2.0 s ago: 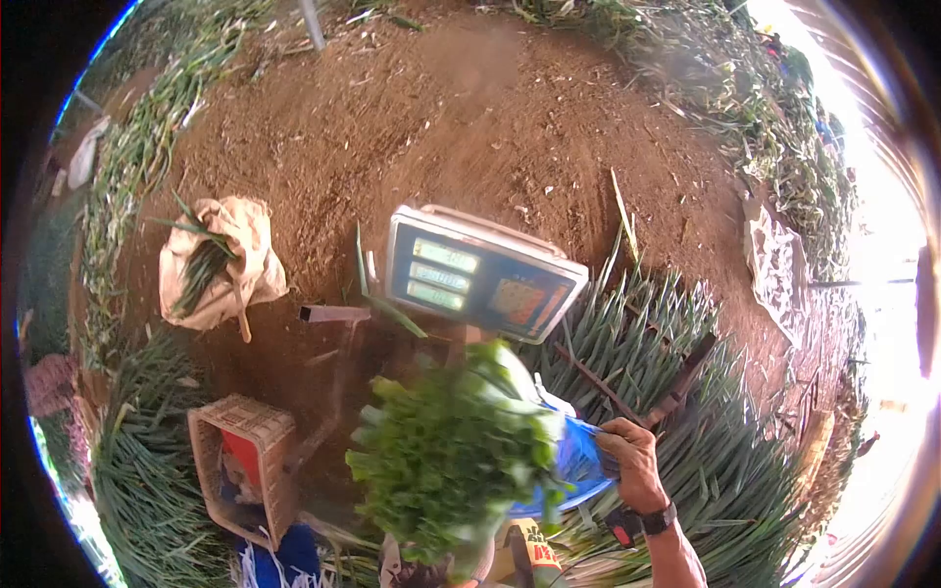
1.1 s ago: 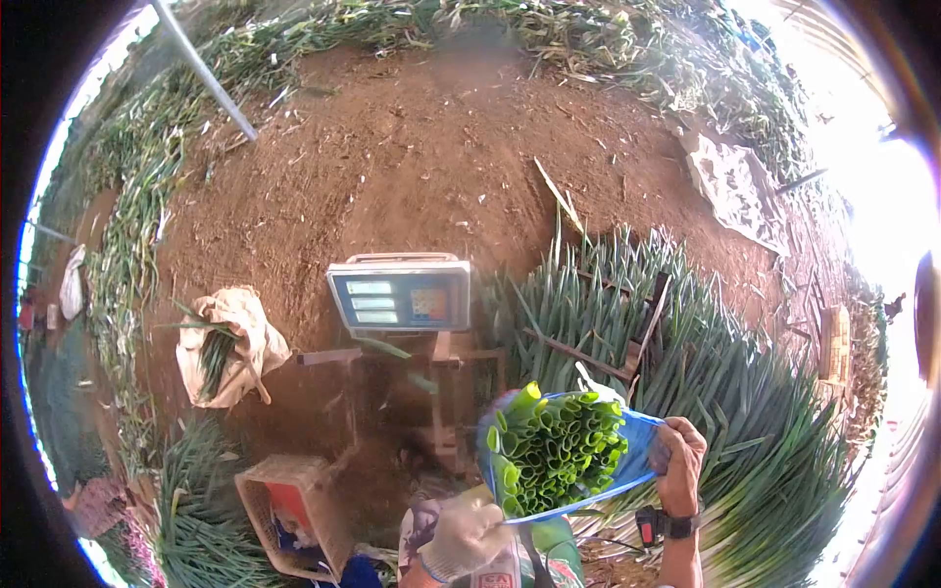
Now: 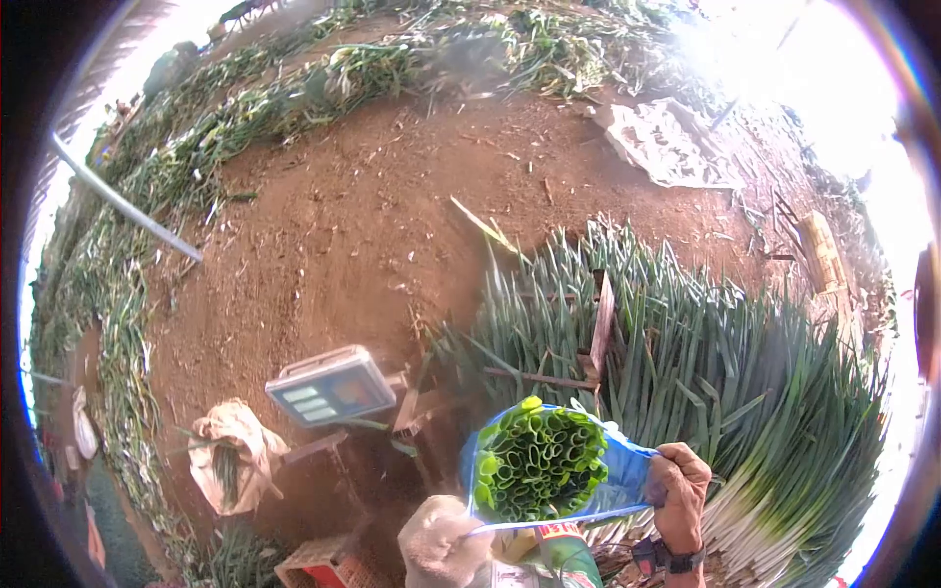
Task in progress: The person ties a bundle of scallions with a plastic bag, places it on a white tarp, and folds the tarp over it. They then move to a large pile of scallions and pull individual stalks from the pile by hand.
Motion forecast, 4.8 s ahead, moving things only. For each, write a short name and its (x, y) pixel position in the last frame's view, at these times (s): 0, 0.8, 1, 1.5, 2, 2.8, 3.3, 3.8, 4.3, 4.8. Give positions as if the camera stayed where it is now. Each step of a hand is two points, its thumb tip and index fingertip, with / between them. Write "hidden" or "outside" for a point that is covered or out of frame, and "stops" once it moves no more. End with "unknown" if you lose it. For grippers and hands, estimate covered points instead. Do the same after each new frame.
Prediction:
bundle of scallions: (540, 460) (578, 381) (561, 316) (498, 148) (460, 41) hidden hidden hidden (587, 58) (577, 75)
blue mesh drawstring bag: (581, 478) (581, 467) (565, 421) (503, 193) (469, 48) hidden hidden hidden (589, 59) (579, 76)
left hand: (491, 534)/(485, 530) (343, 418)/(335, 424) (285, 338)/(271, 332) (344, 136)/(349, 140) (387, 50)/(387, 50) unknown
right hand: (659, 459)/(657, 461) (782, 345)/(776, 328) (801, 263)/(794, 239) (648, 68)/(633, 73) (522, 32)/(518, 38) unknown

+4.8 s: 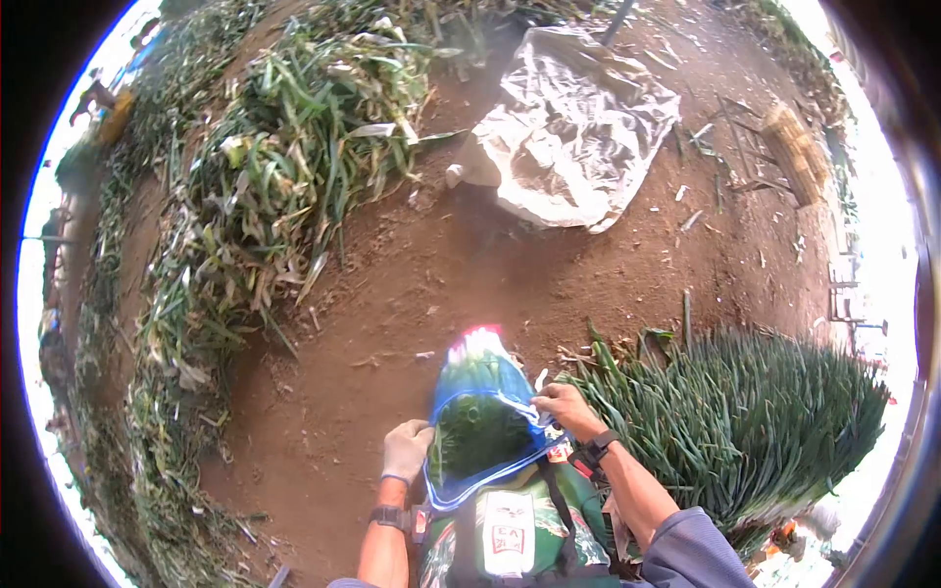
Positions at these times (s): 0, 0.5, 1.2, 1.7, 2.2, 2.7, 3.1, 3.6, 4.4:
bundle of scallions: (479, 415) (469, 410) (455, 418) (440, 420) (467, 415) (485, 414) (488, 421) (507, 481) (578, 494)
blue mesh drawstring bag: (482, 412) (469, 406) (453, 415) (442, 419) (467, 415) (487, 411) (488, 418) (507, 481) (578, 494)
left hand: (431, 431)/(426, 427) (438, 460)/(420, 436) (432, 457)/(427, 438) (440, 463)/(428, 440) (436, 464)/(431, 449) (428, 456)/(427, 444) (418, 446)/(413, 436) (481, 475)/(474, 442) (510, 494)/(525, 491)
right hand: (534, 401)/(536, 401) (536, 411)/(536, 413) (533, 414)/(537, 416) (509, 378)/(507, 376) (529, 409)/(532, 406) (544, 420)/(539, 411) (604, 437)/(602, 444) outside (613, 444)/(592, 417)

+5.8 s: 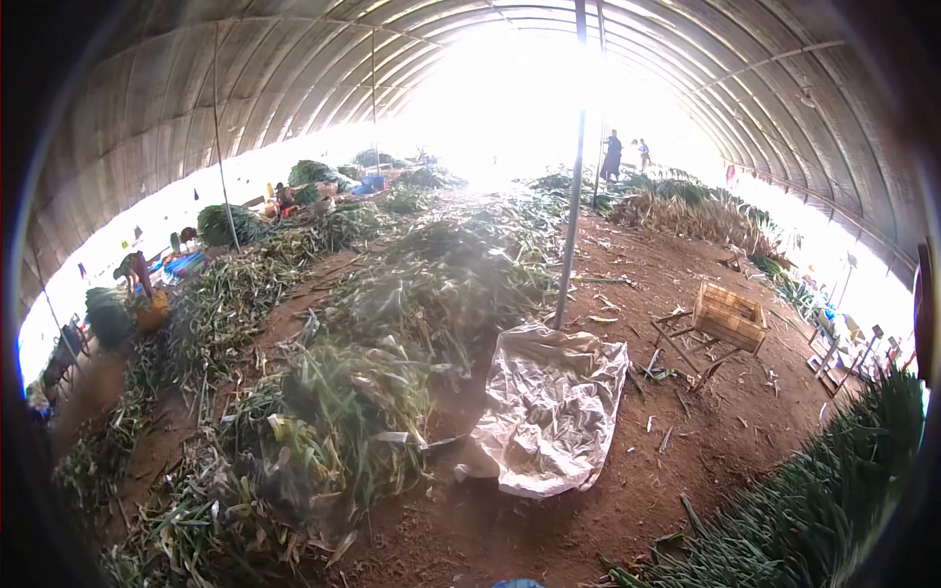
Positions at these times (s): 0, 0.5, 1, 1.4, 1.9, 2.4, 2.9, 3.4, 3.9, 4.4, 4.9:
bundle of scallions: hidden hidden outside outside outside outside outside outside outside (543, 556) (635, 426)
blue mesh drawstring bag: hidden hidden outside outside outside outside outside outside outside (543, 556) (635, 426)

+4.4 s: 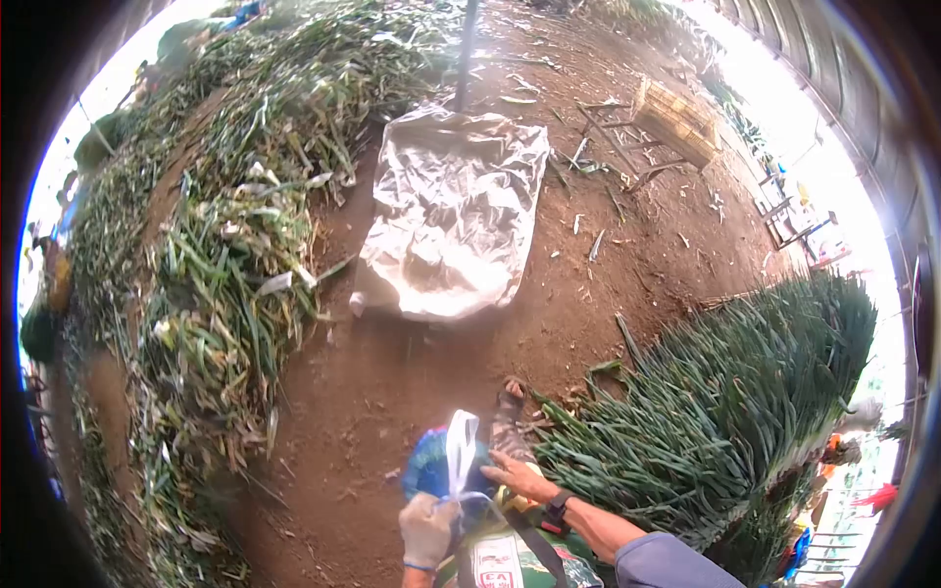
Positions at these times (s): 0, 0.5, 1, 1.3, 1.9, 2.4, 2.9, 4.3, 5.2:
bundle of scallions: (444, 465) (529, 331) (583, 174) (586, 147) (555, 88) (501, 56) (465, 63) (479, 55) (487, 118)
blue mesh drawstring bag: (444, 465) (529, 331) (586, 176) (587, 147) (556, 89) (503, 56) (465, 63) (479, 55) (491, 119)
left hand: (453, 504)/(447, 513) (594, 264)/(596, 273) (633, 116)/(621, 121) (632, 83)/(623, 85) (580, 27)/(574, 30) outside outside outside (531, 91)/(528, 93)
right hand: (486, 477)/(490, 453) (580, 292)/(573, 287) (635, 137)/(627, 151) (630, 119)/(621, 131) (582, 60)/(580, 73) (526, 33)/(528, 42) (491, 37)/(486, 43) (510, 39)/(502, 44) (537, 99)/(528, 107)

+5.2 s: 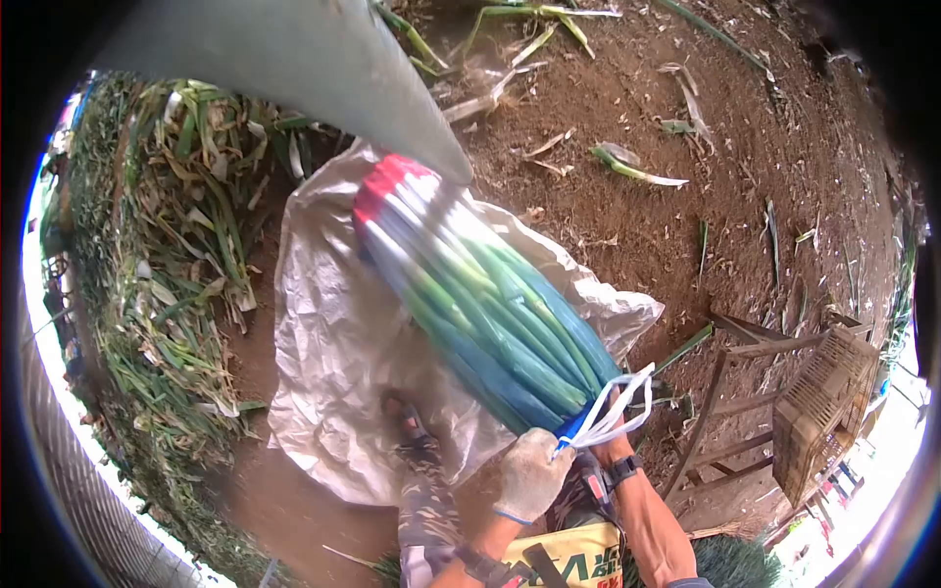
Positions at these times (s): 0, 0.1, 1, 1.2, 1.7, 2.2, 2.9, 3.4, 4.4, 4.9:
bundle of scallions: (485, 301) (474, 291) (450, 261) (451, 258) (457, 247) (453, 251) (460, 254) (460, 254) (460, 254) hidden
blue mesh drawstring bag: (493, 309) (483, 299) (456, 266) (455, 261) (461, 251) (453, 251) (460, 254) (460, 254) (460, 254) hidden
left hand: (571, 452)/(558, 448) (567, 436)/(557, 430) (384, 313)/(386, 312) (419, 281)/(426, 281) (441, 261)/(439, 260) (383, 408)/(375, 395) (313, 545)/(304, 531) outside/(333, 581) (274, 533)/(267, 521) (282, 480)/(274, 469)
right hand: (619, 381)/(584, 373) (614, 359)/(581, 351) (526, 306)/(549, 255) (518, 298)/(537, 250) (525, 293)/(537, 260) (516, 356)/(507, 324) (454, 558)/(460, 550) outside (361, 575)/(366, 568) (394, 515)/(402, 514)

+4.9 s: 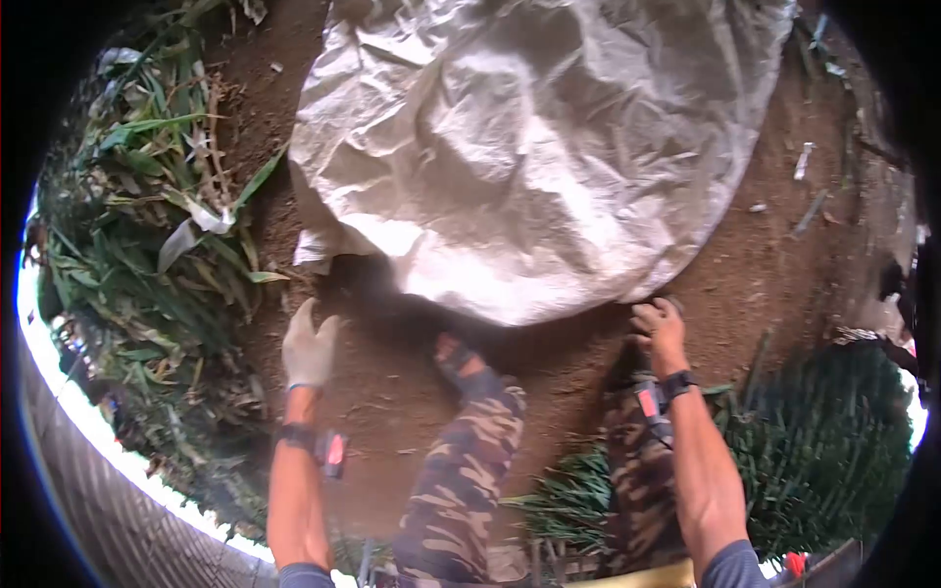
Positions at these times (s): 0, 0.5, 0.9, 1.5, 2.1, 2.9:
white tarp: (529, 132) (532, 142) (511, 167) (508, 187) (514, 176) (532, 173)
left hand: (331, 320)/(308, 300) (319, 247)/(318, 251) (268, 286)/(267, 296) (273, 287)/(272, 289) (278, 287)/(275, 292) (453, 300)/(443, 264)
right hand: (639, 305)/(649, 301) (619, 292)/(619, 281) (630, 330)/(638, 322) (636, 354)/(641, 356) (627, 352)/(634, 359) (583, 299)/(588, 277)

